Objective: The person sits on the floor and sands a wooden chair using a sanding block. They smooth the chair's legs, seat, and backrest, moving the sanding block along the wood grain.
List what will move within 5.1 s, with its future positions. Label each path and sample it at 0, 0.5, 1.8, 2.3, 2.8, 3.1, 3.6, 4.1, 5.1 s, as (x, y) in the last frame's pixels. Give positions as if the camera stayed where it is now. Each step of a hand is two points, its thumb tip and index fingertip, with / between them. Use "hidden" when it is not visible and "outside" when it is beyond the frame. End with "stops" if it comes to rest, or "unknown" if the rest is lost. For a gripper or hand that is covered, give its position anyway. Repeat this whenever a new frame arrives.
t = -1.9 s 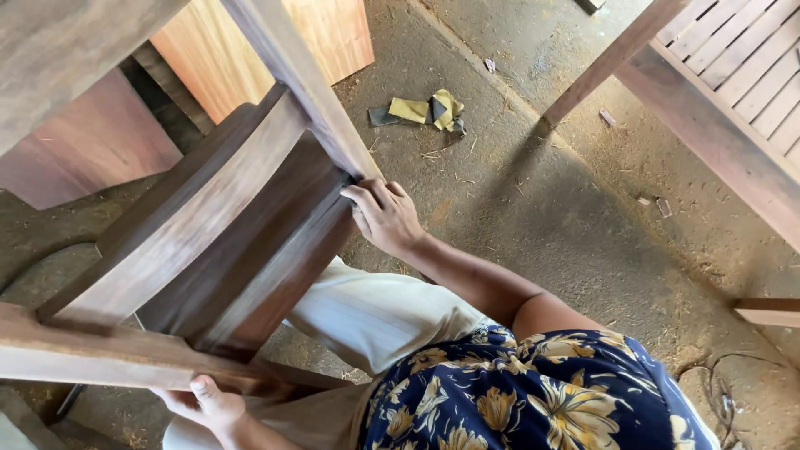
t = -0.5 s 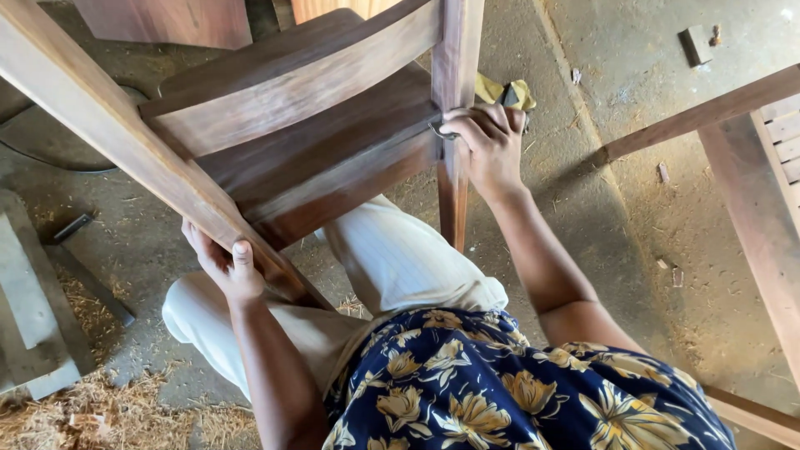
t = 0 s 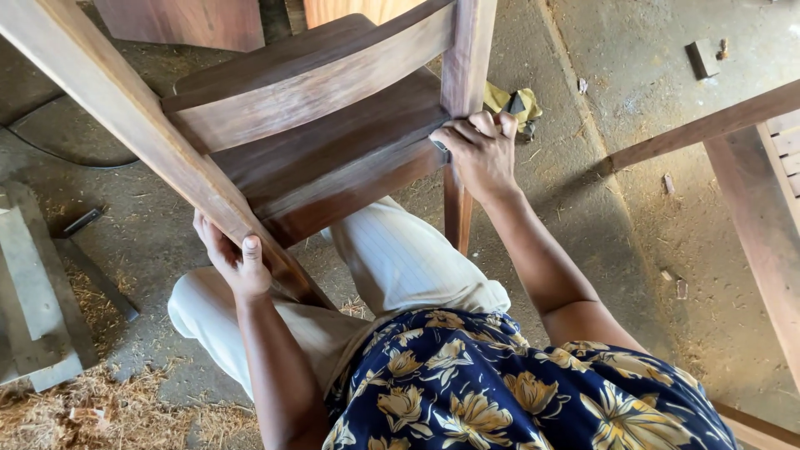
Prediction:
dark folded sandpaper: (442, 140) (414, 148) (365, 192) (373, 186) (327, 210) (290, 231) (291, 222) (305, 253) (303, 239)
left hand: (254, 241)/(213, 203) (251, 237)/(211, 197) (253, 238)/(211, 197) (240, 241)/(201, 202) (232, 250)/(208, 203) (235, 246)/(204, 203) (241, 249)/(210, 205) stops
right hand: (448, 123)/(438, 137) (417, 131)/(410, 141) (357, 188)/(353, 183) (355, 185)/(379, 184) (306, 213)/(335, 205) (274, 232)/(292, 226) (275, 222)/(288, 221) (292, 245)/(292, 243) (288, 234)/(300, 232)

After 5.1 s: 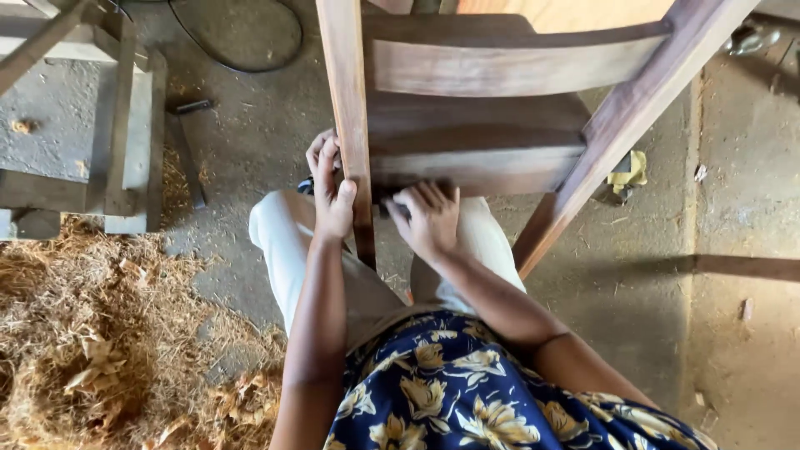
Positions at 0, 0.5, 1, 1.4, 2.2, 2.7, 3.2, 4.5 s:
dark folded sandpaper: (399, 207) (416, 189) (394, 199) (397, 214) (421, 196) (391, 209) (402, 181) (411, 189)
right hand: (387, 196)/(400, 199) (397, 184)/(418, 187) (382, 193)/(397, 197) (385, 211)/(402, 213) (404, 192)/(421, 199) (381, 198)/(392, 203) (392, 177)/(412, 178) (397, 179)/(418, 183)

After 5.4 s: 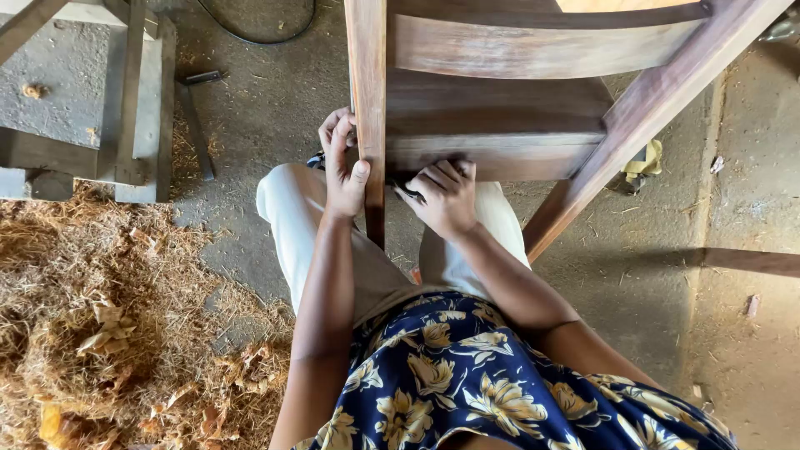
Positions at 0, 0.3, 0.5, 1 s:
dark folded sandpaper: (409, 191) (410, 161) (408, 176) (408, 169)
right hand: (399, 177)/(415, 183) (395, 156)/(412, 160) stops

